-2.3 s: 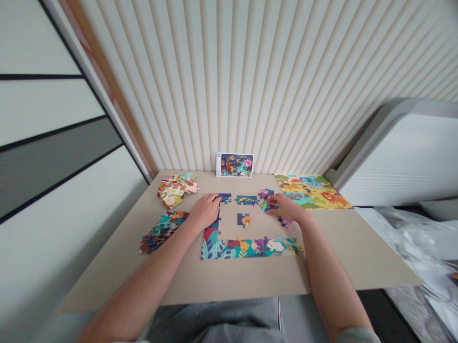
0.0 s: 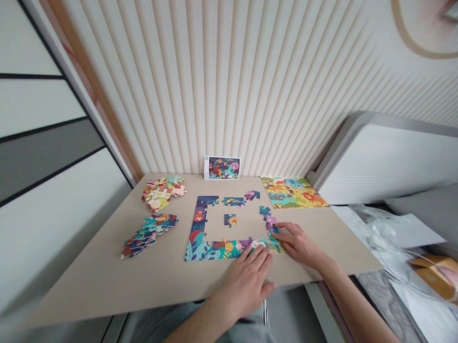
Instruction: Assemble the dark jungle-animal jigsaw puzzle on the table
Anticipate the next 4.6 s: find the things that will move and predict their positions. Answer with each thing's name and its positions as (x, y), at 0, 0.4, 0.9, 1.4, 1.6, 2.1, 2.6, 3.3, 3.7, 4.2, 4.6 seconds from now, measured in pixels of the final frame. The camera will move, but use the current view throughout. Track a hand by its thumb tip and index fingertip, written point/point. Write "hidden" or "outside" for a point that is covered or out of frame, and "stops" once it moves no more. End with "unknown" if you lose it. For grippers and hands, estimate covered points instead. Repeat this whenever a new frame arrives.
blue puzzle piece with teal leaves: (265, 211) (265, 211) (260, 207) (255, 201) (249, 195) (228, 190) (219, 198) (225, 195) (221, 197) (226, 198) (223, 201)
left hand: (276, 286)/(275, 257) (274, 284)/(275, 256) (276, 286)/(275, 256) (277, 292)/(276, 256) (259, 256)/(260, 240) (215, 206)/(220, 200) (211, 206)/(216, 199) (211, 206)/(216, 198) (216, 207)/(219, 197) (210, 202)/(213, 198) (209, 204)/(213, 200)
right hand: (283, 241)/(270, 236) (280, 230)/(272, 223) (264, 213)/(264, 206) (257, 202)/(261, 200) (253, 196)/(256, 194) (231, 192)/(233, 186) (225, 201)/(224, 193) (228, 197)/(230, 191) (225, 195)/(227, 195) (229, 198)/(230, 190) (228, 197)/(226, 188)

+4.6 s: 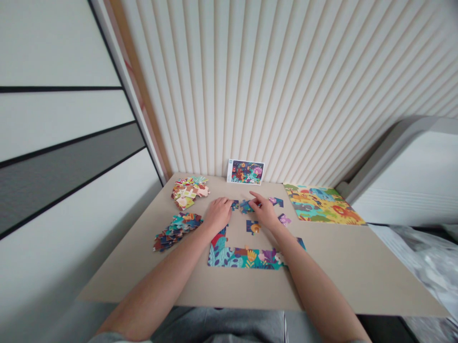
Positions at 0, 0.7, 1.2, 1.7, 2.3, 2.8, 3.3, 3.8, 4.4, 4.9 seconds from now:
blue puzzle piece with teal leaves: (246, 206) (243, 207) (242, 207) (243, 206) (241, 204) (240, 205) (241, 205) (242, 205) (256, 204) (257, 204)
blue puzzle piece with orange flower: (253, 227) (253, 227) (253, 227) (253, 227) (253, 227) (253, 227) (253, 227) (253, 227) (253, 226) (246, 202)
right hand: (252, 202)/(249, 193) (250, 212)/(248, 206) (255, 211)/(252, 207) (248, 212)/(244, 208) (248, 210)/(240, 207) (248, 210)/(242, 203) (249, 208)/(243, 201) (250, 207)/(244, 200) (256, 235)/(255, 221) (247, 203)/(249, 200)

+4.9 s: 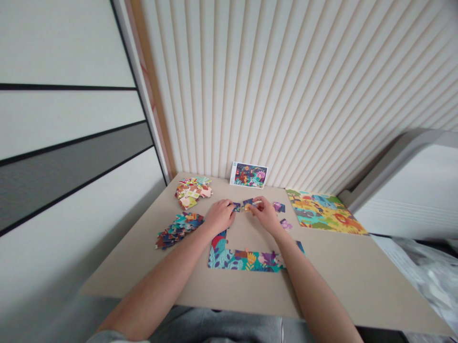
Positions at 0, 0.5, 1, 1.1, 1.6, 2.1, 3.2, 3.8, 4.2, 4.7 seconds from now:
left hand: (234, 212)/(237, 208) (234, 212)/(239, 209) (234, 213)/(240, 209) (234, 213)/(240, 209) (234, 213)/(239, 209) (252, 219)/(258, 212) stops
right hand: (250, 206)/(251, 203) (245, 208)/(247, 204) (258, 208)/(258, 205) (260, 209)/(260, 205) (252, 208)/(250, 207) (266, 209)/(260, 203) (271, 216)/(264, 210) (268, 215)/(261, 213) (269, 215)/(262, 213) (289, 210)/(285, 209)

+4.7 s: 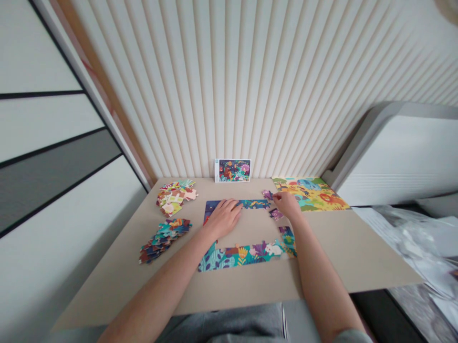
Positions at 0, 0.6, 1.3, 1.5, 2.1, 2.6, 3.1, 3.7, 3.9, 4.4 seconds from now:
dark purple puzzle piece: (268, 194) (267, 194) (259, 194) (237, 219) stops
left hand: (240, 214)/(244, 207) (223, 212)/(228, 206) (223, 212)/(228, 200) (223, 211)/(229, 199) (232, 218)/(238, 217) stops
right hand: (276, 199)/(273, 198) (269, 199)/(267, 195) (266, 193)/(264, 189) (261, 197)/(258, 192) (272, 192)/(270, 189) (277, 197)/(274, 194) (273, 200)/(272, 197) (271, 204)/(268, 202) (272, 205)/(269, 202) (271, 204)/(271, 198)

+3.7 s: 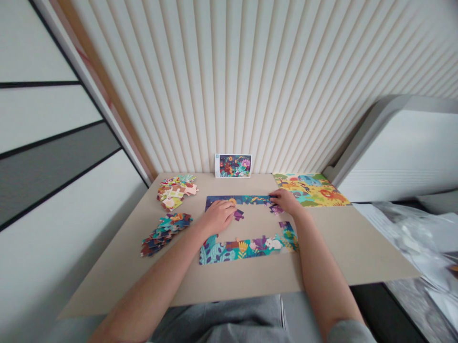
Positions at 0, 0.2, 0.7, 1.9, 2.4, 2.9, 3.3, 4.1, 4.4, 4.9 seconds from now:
dark purple puzzle piece: (238, 214) (238, 214) (238, 214) (238, 214) (238, 214) (238, 214) (237, 214) (238, 215) (239, 212) (260, 223)
pink and purple flower puzzle piece: (276, 210) (276, 210) (276, 210) (281, 215) (279, 214) (283, 208) (280, 209) (268, 213) (260, 223) (260, 223)
left hand: (234, 213)/(239, 212) (234, 213)/(239, 213) (233, 214)/(239, 212) (221, 204)/(229, 200) (217, 203)/(223, 200) (234, 212)/(242, 209) (235, 214)/(239, 210) (240, 220)/(243, 206) (238, 215)/(244, 205) (254, 222)/(260, 208)
right hand: (272, 200)/(269, 197) (272, 200)/(269, 198) (272, 199)/(272, 193) (281, 204)/(275, 203) (282, 216)/(279, 209) (285, 206)/(283, 198) (282, 208)/(280, 205) (274, 213)/(269, 205) (277, 207)/(273, 205) (266, 221)/(263, 221)

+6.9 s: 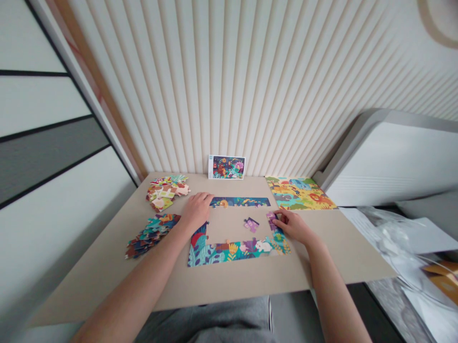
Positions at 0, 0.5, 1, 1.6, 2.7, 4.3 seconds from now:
pink and purple flower puzzle piece: (251, 225) (251, 225) (251, 225) (251, 223) (267, 213) (269, 211)
right hand: (275, 220)/(273, 215) (274, 220)/(273, 214) (274, 221)/(271, 214) (256, 228)/(254, 217) (263, 211)/(265, 209) (272, 210)/(268, 209)

